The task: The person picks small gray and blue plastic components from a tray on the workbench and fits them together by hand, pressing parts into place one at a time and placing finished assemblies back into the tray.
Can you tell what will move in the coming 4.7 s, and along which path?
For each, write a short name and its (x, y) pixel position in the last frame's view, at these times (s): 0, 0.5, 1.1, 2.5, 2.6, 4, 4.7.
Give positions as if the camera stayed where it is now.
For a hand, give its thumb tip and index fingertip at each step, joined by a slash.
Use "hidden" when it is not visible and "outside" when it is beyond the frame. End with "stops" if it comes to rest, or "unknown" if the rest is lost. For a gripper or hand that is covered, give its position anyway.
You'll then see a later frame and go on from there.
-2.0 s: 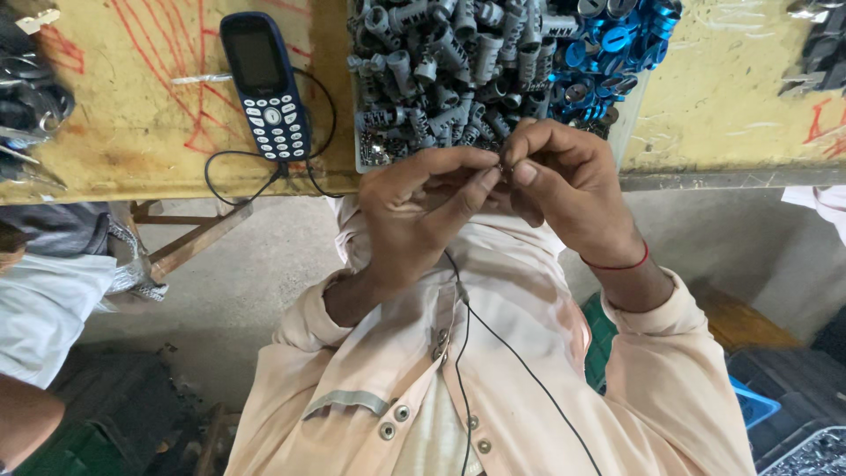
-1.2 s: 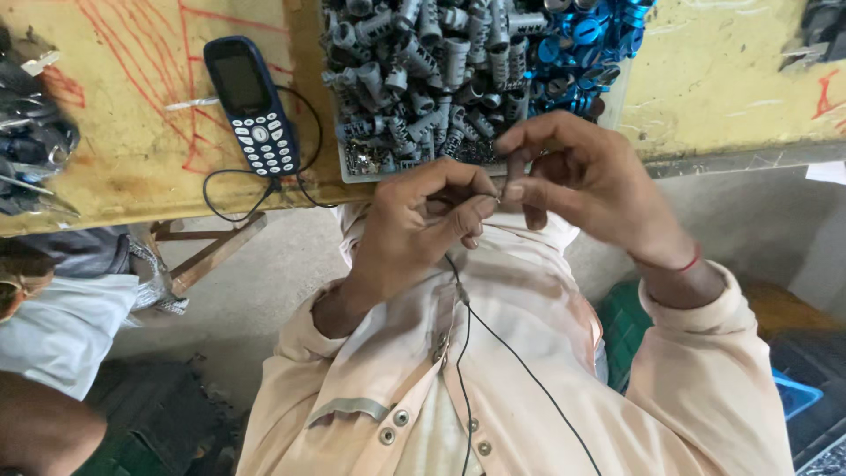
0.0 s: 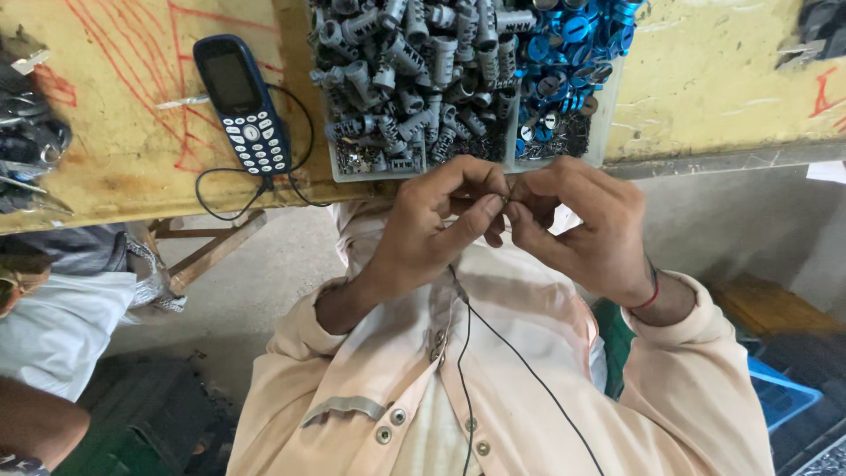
gray lock cylinder assembly: (506, 200) (505, 193) (500, 197) (507, 210) (505, 207) (513, 234) (518, 210)
left hand: (494, 202)/(502, 190) (493, 199)/(494, 186) (491, 205)/(499, 198) (492, 223)/(489, 218) (492, 225)/(488, 220) (503, 239)/(508, 225) (496, 231)/(507, 220)
right hand: (517, 206)/(525, 190) (513, 202)/(528, 189) (515, 201)/(505, 198) (526, 199)/(510, 182) (530, 198)/(508, 181) (554, 135)/(562, 130) (546, 217)/(533, 197)

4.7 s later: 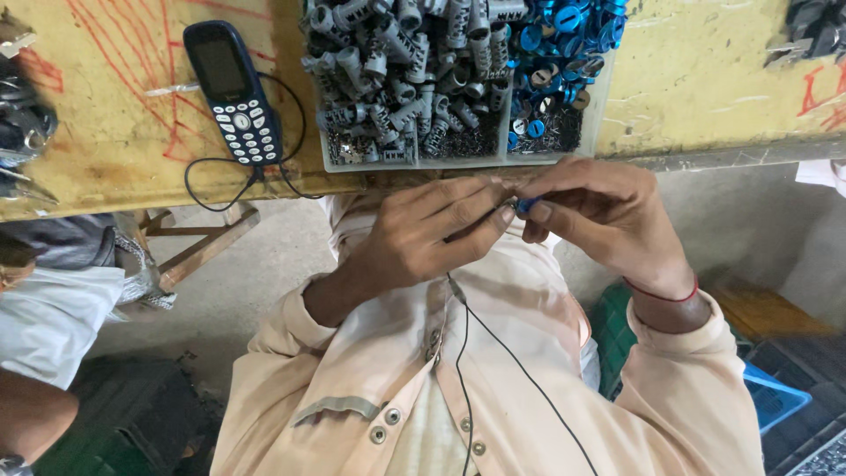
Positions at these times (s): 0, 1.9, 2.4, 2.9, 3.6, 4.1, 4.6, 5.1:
gray lock cylinder assembly: (510, 205) (489, 202) (569, 145) (660, 81) stops
blue metal cap: (525, 206) (499, 206) hidden hidden (677, 89) stops
small metal lock part: hidden hidden hidden hidden hidden (360, 158) (504, 169) (450, 154)
left hand: (489, 227)/(499, 215) (496, 217)/(502, 187) (484, 235)/(497, 204) (338, 177)/(344, 158) (338, 167)/(342, 163) (362, 175)/(354, 164) (488, 183)/(490, 160) (443, 158)/(440, 144)

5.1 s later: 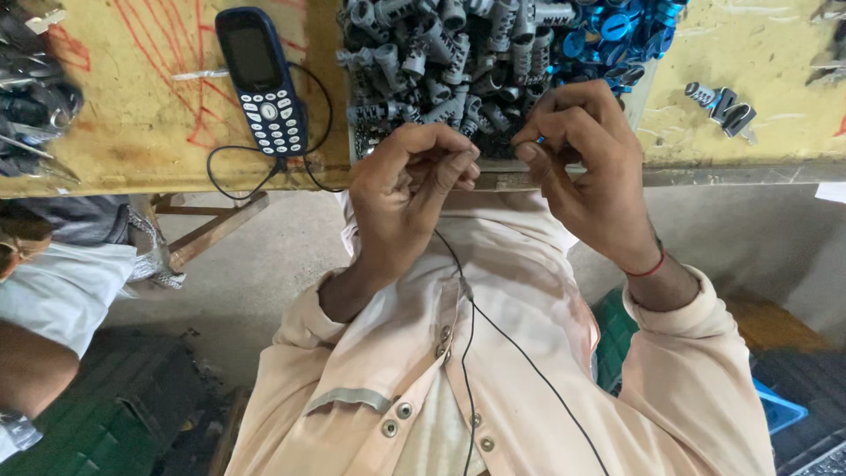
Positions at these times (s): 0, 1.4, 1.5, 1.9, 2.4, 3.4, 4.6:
small metal lock part: (475, 153) (506, 170) (503, 176) (501, 190) (514, 192) (521, 196) (472, 199)
left hand: (467, 157)/(465, 142) (494, 178)/(495, 153) (493, 179)/(494, 155) (493, 193)/(498, 181) (502, 194)/(510, 180) (511, 201)/(518, 187) (460, 196)/(467, 195)
right hand: (527, 144)/(535, 139) (519, 165)/(516, 164) (517, 169)/(523, 163) (580, 145)/(589, 136) (606, 151)/(621, 144) (523, 196)/(528, 187) (503, 165)/(477, 147)

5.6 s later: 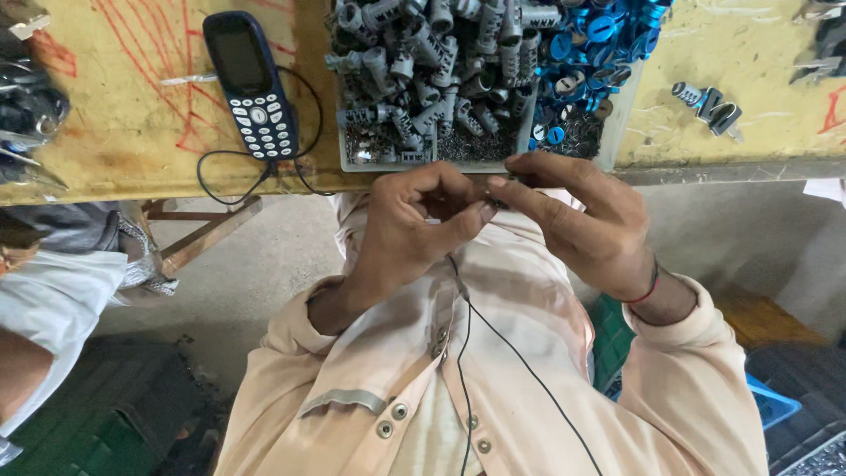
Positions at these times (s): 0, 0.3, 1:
small metal lock part: (490, 201) (492, 199) (506, 212)
left hand: (485, 212)/(474, 212) (491, 205)/(479, 199) (497, 223)/(499, 210)
right hand: (534, 200)/(500, 183) (532, 203)/(502, 187) (567, 113)/(572, 101)

